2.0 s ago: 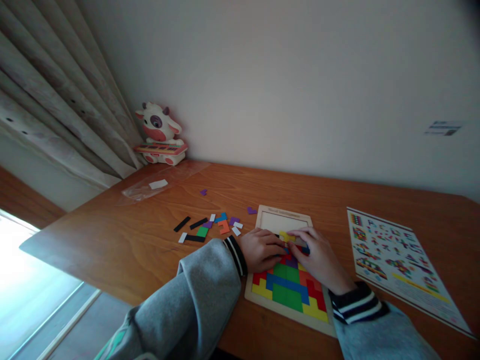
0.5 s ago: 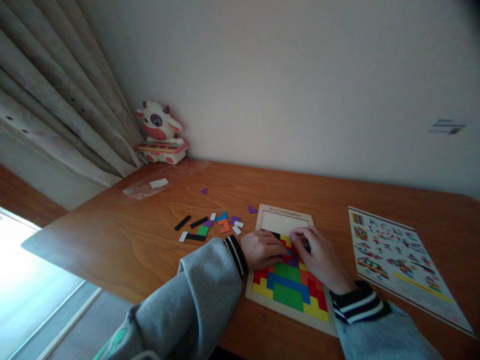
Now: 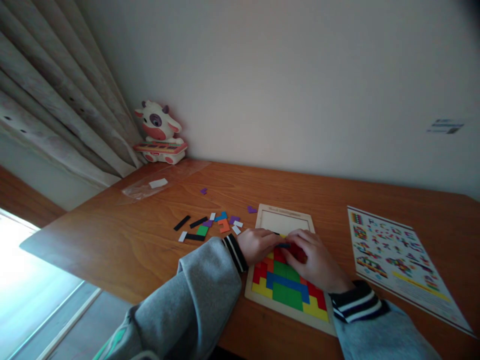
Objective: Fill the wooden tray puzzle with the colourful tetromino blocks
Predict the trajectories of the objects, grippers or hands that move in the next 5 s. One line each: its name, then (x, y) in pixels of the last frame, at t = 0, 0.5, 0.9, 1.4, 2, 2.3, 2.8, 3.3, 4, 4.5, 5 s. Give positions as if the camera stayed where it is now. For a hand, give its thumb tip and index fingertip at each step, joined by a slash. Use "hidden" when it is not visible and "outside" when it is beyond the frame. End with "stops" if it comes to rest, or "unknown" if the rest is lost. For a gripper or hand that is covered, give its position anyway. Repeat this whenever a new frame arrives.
light blue L-shaped block: (285, 244) (301, 220) (303, 221) (300, 221) (301, 235) (302, 234) (301, 235) (302, 240) (305, 241) (311, 242) (311, 242)
black bar block: (195, 237) (195, 237) (195, 237) (195, 237) (195, 237) (195, 237) (195, 237) (195, 237) (195, 237) (195, 237) (207, 237)
green square block: (203, 230) (203, 230) (203, 230) (203, 230) (203, 230) (203, 230) (203, 230) (203, 230) (203, 230) (201, 230) (218, 230)
left hand: (276, 244)/(286, 243) (285, 258)/(291, 245) (284, 260)/(287, 258) (283, 261)/(287, 258) (283, 260)/(288, 258) (282, 261)/(287, 258) (282, 261)/(288, 258) (282, 261)/(288, 258) (278, 250)/(282, 244) (207, 240)/(197, 212) (231, 246)/(233, 210)
right hand: (284, 249)/(282, 245) (309, 224)/(304, 222) (310, 224)/(305, 222) (307, 225)/(312, 221) (306, 228)/(302, 225) (310, 229)/(301, 224) (298, 235)/(296, 230) (302, 235)/(296, 234) (305, 232)/(299, 231) (308, 229)/(300, 228) (308, 229)/(299, 228)

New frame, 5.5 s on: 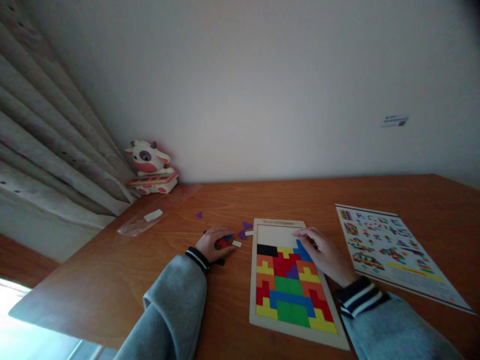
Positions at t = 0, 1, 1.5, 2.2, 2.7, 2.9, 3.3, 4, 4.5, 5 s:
black bar block: hidden (209, 233) (208, 234) (212, 233) (212, 232) (212, 232) (211, 234) (213, 234) (207, 260) (204, 262)
black bar block: hidden (210, 236) (208, 237) (212, 236) (212, 235) (211, 234) (211, 236) (211, 237) (207, 262) (204, 265)
small white block: hidden (220, 235) (225, 239) (230, 244) stops
left hand: (234, 248)/(234, 233) (252, 263)/(256, 243) (242, 254)/(245, 240) (208, 237)/(214, 233) (209, 236)/(215, 230) (209, 235)/(214, 233) (208, 238)/(215, 231) (211, 240)/(215, 234) (215, 262)/(219, 257) (215, 266)/(220, 258)
right hand: (301, 236)/(295, 238) (315, 236)/(308, 232) (313, 238)/(305, 235) (300, 241)/(296, 241) stops

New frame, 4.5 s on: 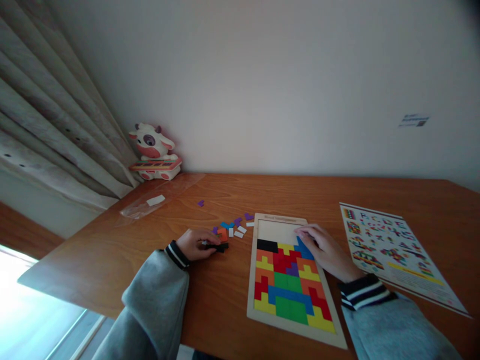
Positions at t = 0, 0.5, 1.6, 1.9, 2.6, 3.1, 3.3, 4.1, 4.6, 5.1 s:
black bar block: (206, 246) (203, 248) (216, 256) (212, 244) (216, 248) (205, 248) (206, 248) (223, 248) (265, 220) (269, 224)
black bar block: (206, 248) (203, 251) (216, 260) (212, 247) (209, 249) (206, 250) (207, 250) (223, 251) hidden hidden
black bar block: (220, 247) (219, 248) (230, 264) (221, 246) (219, 252) (216, 250) (217, 250) (235, 250) hidden hidden
left hand: (214, 249)/(219, 244) (215, 252)/(220, 246) (229, 270)/(234, 257) (219, 251)/(222, 242) (216, 248)/(218, 246) (213, 253)/(217, 247) (214, 254)/(218, 249) (234, 256)/(237, 246) (264, 225)/(262, 218) (273, 232)/(270, 225)
right hand: (300, 234)/(295, 234) (299, 234)/(295, 234) (299, 236)/(295, 235) (299, 236)/(295, 235) (299, 236)/(295, 234) (299, 236)/(295, 235) (299, 236)/(295, 236) (299, 234)/(295, 233) (264, 240)/(273, 206) (266, 243)/(268, 218)

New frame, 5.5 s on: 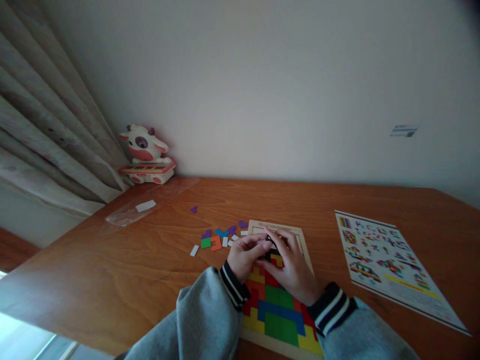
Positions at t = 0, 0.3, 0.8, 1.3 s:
black bar block: (269, 239) (266, 238) (260, 234) (260, 234)
left hand: (271, 245)/(269, 237) (270, 246)/(267, 235) (265, 240)/(260, 232) (266, 239)/(260, 233)
right hand: (262, 258)/(266, 228) (261, 260)/(265, 226) (274, 250)/(269, 238) (277, 247)/(276, 250)

